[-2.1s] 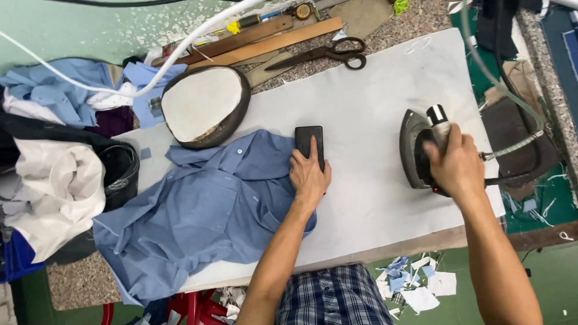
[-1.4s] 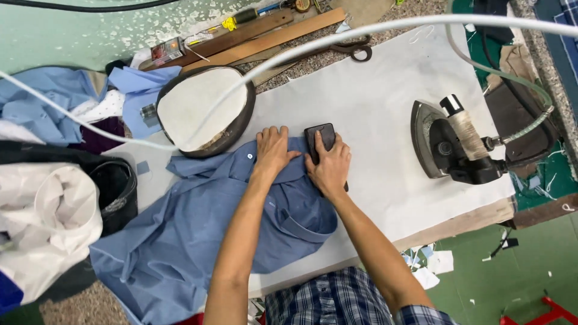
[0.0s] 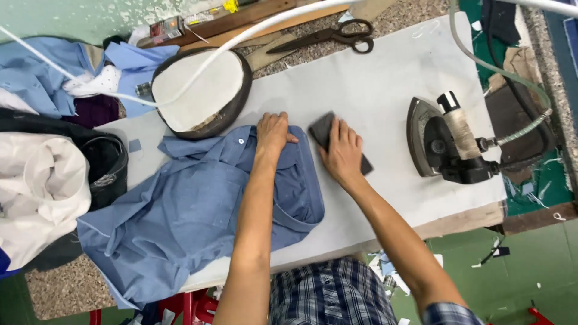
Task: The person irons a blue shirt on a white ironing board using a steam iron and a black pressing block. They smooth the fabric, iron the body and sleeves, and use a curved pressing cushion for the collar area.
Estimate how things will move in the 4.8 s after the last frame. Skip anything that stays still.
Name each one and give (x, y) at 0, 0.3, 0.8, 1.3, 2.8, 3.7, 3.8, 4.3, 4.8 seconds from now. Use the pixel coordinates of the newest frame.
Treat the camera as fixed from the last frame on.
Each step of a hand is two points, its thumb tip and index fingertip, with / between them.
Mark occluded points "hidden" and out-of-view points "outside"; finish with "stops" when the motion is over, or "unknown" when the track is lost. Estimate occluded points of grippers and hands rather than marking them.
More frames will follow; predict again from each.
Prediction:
blue collared shirt: (199, 215) (200, 213) (195, 213) (192, 211) (185, 229) (187, 227) (187, 227) (184, 227) (181, 232)
black pressing block: (340, 144) (376, 197) (346, 172) (341, 167) (374, 171) stops
left hand: (297, 139)/(284, 125) (299, 138)/(286, 123) (299, 137)/(286, 126) (301, 126)/(286, 123) (271, 224)/(274, 221) (292, 236)/(291, 244) (290, 234)/(291, 243) (271, 240)/(273, 221) (276, 226)/(276, 221)
right hand: (321, 151)/(332, 122) (359, 219)/(364, 192) (317, 192)/(310, 171) (308, 174)/(308, 164) (287, 219)/(291, 216) (292, 220)/(296, 231) (292, 222)/(295, 230) (294, 220)/(296, 230) (284, 226)/(291, 217)

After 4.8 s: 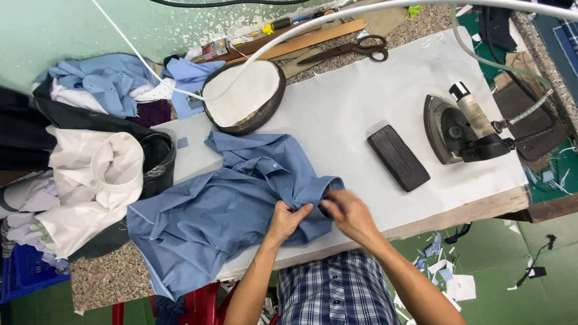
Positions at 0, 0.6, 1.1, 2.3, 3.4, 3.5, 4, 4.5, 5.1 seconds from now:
blue collared shirt: (228, 208) (190, 221) (227, 206) (245, 202) (234, 209) (234, 211) (235, 210) stops
steam iron: (461, 126) (461, 126) (461, 126) (459, 128) (364, 199) (365, 201) (367, 204) (366, 194) (414, 177)
left hand: (312, 207)/(310, 204) (213, 234)/(202, 228) (319, 188)/(316, 183) (321, 185)/(302, 198) (327, 190)/(319, 188) (327, 190)/(319, 188) (327, 190)/(320, 188) (321, 191)/(312, 188) (314, 195)/(307, 193)
right hand: (322, 200)/(326, 194) (251, 207)/(247, 203) (337, 190)/(333, 180) (471, 125)/(475, 108) (349, 190)/(360, 186) (350, 192)/(362, 188) (351, 196)/(365, 192) (348, 189)/(361, 185) (406, 162)/(421, 162)

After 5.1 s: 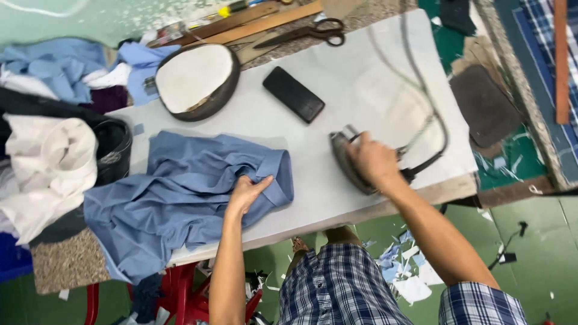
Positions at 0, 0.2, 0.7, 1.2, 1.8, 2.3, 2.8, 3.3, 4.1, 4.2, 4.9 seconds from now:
blue collared shirt: (188, 194) (189, 195) (189, 194) (183, 200) (184, 185) (186, 190) (182, 191) (182, 191) outside outside (172, 288)
steam iron: (357, 162) (381, 125) (385, 106) stops
black pressing block: (294, 94) (294, 94) (294, 94) (304, 117) (342, 178) (342, 173) (313, 167) (314, 163) (349, 158) stops
left hand: (268, 181)/(263, 180) (267, 183)/(263, 182) (269, 186)/(266, 183) (273, 177)/(267, 176) (269, 174)/(264, 175) (268, 174)/(264, 173) (270, 173)/(267, 172) (270, 174)/(267, 172) outside outside (152, 294)/(157, 285)
right hand: (345, 148)/(361, 147) (369, 104)/(389, 101) (382, 124)/(379, 94) (304, 157)/(311, 135) (319, 183)/(329, 158) (315, 180)/(315, 153) (281, 184)/(279, 168) (280, 167)/(282, 163) (267, 189)/(261, 187) (247, 200)/(241, 197) (172, 262)/(173, 254)

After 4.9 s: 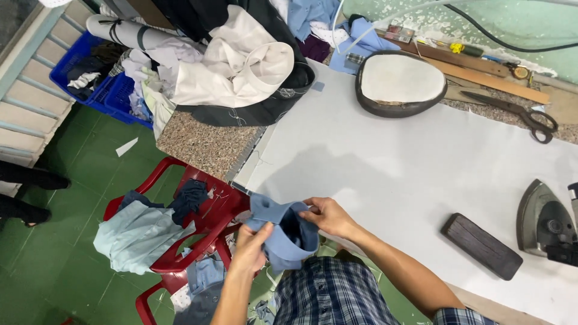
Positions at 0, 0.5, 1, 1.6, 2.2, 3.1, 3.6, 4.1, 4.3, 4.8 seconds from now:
blue collared shirt: (284, 233) (303, 230) (299, 229) (263, 261) (259, 244) (270, 235) (277, 229) (250, 233) (240, 232) (228, 227)
left hand: (270, 226)/(273, 220) (301, 221)/(300, 223) (295, 223)/(295, 223) (264, 310)/(272, 293) (251, 245)/(254, 239) (261, 240)/(263, 234) (267, 227)/(266, 222) (228, 232)/(228, 230) (210, 247)/(218, 243) (185, 254)/(216, 223)
right hand: (301, 214)/(298, 207) (325, 220)/(329, 224) (317, 209)/(331, 223) (296, 259)/(290, 245) (274, 221)/(270, 215) (287, 214)/(285, 212) (288, 206)/(284, 199) (254, 221)/(255, 212) (240, 205)/(235, 191) (210, 262)/(198, 231)

